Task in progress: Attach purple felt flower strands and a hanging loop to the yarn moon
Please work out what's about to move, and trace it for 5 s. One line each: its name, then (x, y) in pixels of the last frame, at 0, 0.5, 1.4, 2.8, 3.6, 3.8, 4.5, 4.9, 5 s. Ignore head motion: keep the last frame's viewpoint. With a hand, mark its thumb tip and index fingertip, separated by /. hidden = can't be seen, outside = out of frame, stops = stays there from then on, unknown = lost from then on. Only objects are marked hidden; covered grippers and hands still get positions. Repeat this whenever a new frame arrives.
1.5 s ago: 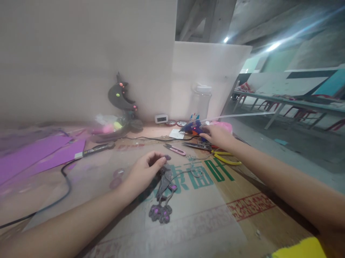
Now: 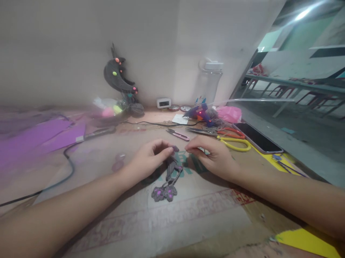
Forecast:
small purple felt heart: (175, 149) (177, 153) stops
left hand: (174, 148)/(173, 151) (177, 152)/(176, 155) (176, 153)/(176, 155) (178, 156)/(179, 156) (179, 156)/(180, 158) (178, 156)/(179, 160) stops
right hand: (191, 148)/(186, 151) (189, 151)/(185, 153) (188, 153)/(181, 156) (185, 156)/(182, 151) (182, 157)/(178, 152) (181, 159)/(177, 153) (185, 155)/(183, 154) stops

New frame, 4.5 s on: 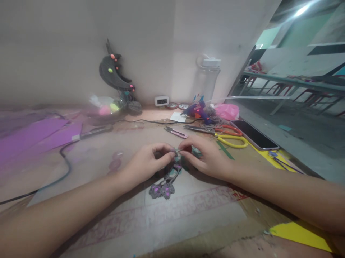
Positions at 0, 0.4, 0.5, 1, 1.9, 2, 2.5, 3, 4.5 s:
pink thread snips: (176, 133) (176, 133) (176, 133) (176, 133) (176, 133) (176, 133) (176, 132) (181, 134) (182, 144)
small purple felt heart: (176, 152) (177, 154) (177, 152) (174, 150) (174, 148) (174, 148) (174, 150) (176, 149) (169, 145)
left hand: (175, 155)/(175, 159) (175, 156)/(177, 159) (176, 155)/(177, 159) (173, 151)/(170, 150) (174, 150)/(171, 150) (175, 150)/(171, 150) (173, 150)/(170, 151) (174, 151)/(171, 152) (168, 146)/(165, 147)
right hand: (182, 152)/(180, 152) (180, 153)/(180, 152) (181, 151)/(180, 151) (185, 148)/(182, 144) (185, 148)/(177, 147) (184, 149)/(177, 147) (184, 138)/(176, 132) (191, 131)/(184, 126) (184, 147)/(188, 155)

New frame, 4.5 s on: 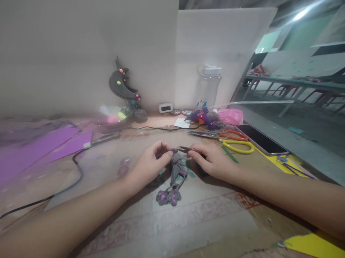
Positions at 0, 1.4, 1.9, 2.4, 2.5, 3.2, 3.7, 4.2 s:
pink thread snips: (187, 150) (195, 150) (196, 152) (195, 153) stops
small purple felt heart: (174, 151) (182, 153) (182, 155) stops
left hand: (174, 152)/(170, 153) (179, 156)/(176, 156) (179, 160)/(178, 162) (178, 160)/(181, 154) (177, 160)/(182, 154) (178, 160)/(181, 157) (178, 159)/(177, 154) (179, 158)/(179, 158)
right hand: (189, 153)/(193, 161) (186, 155)/(187, 161) stops

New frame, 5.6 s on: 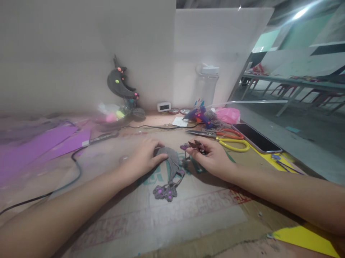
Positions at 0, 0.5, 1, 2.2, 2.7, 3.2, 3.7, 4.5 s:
grey yarn crescent moon: (170, 156) (163, 149) (170, 160) (171, 146) stops
purple felt flower strands: (168, 187) (170, 188) (170, 191) (167, 171) (174, 160) (171, 178) (172, 179) hidden
small purple felt heart: (184, 147) (183, 148) (182, 149) (181, 150) (181, 151) stops
left hand: (167, 153)/(164, 149) (173, 169)/(173, 164) (170, 176)/(171, 174) (165, 171)/(163, 170) (166, 171)/(172, 172) (166, 170)/(159, 173) (168, 175)/(166, 180) unknown
right hand: (188, 149)/(191, 154) (187, 150)/(190, 154) (186, 151)/(185, 152) (185, 152)/(185, 154) (185, 153)/(185, 154) stops

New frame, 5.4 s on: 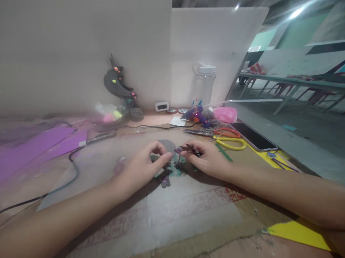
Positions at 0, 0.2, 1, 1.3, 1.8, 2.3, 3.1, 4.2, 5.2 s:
pink thread snips: (191, 149) (191, 147) (190, 145) (190, 147) (189, 154) (197, 140) (213, 113) (181, 131) (182, 135)
purple felt flower strands: (164, 178) (165, 178) (169, 180) (169, 187) (170, 182) (170, 179) (183, 186) (178, 173) (178, 173)
left hand: (171, 154)/(166, 157) (171, 154)/(167, 159) (172, 180)/(168, 179) (173, 167)/(165, 166) (173, 158)/(173, 162) (170, 153)/(171, 156) (184, 170)/(179, 180) (165, 154)/(169, 152) (165, 148)/(168, 142)
right hand: (182, 153)/(182, 154) (182, 151)/(184, 154) (182, 149)/(186, 153) (182, 151)/(184, 154) (182, 157)/(179, 156) (196, 150)/(188, 145) (202, 122)/(200, 124) (175, 133)/(175, 135) (176, 141)/(177, 141)

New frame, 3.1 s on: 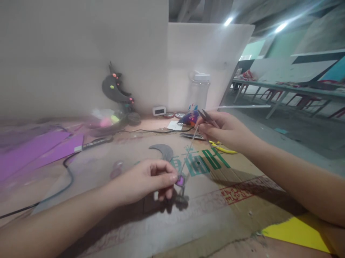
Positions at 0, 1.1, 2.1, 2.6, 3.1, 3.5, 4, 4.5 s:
pink thread snips: (208, 119) (178, 135) (179, 139) (175, 145) (182, 118) (208, 97) (224, 89) (221, 93)
grey yarn crescent moon: (164, 150) (165, 152) (167, 153) (162, 151) (164, 126) (181, 95) (191, 85) (188, 87)
purple felt flower strands: (180, 190) (175, 177) (176, 177) (178, 175) (169, 169) (188, 149) (190, 140) (190, 149)
left hand: (180, 174)/(175, 184) (162, 158)/(166, 156) (162, 152)/(165, 146) (158, 151)/(161, 146) (158, 133)/(159, 127) (185, 114)/(178, 117) (178, 128)/(180, 120) (182, 144)/(181, 116)
right hand: (198, 127)/(195, 129) (172, 137)/(172, 139) (173, 145)/(174, 145) (171, 152)/(172, 148) (172, 131)/(176, 131) (189, 108)/(187, 108) (197, 99)/(198, 100) (196, 101)/(199, 104)

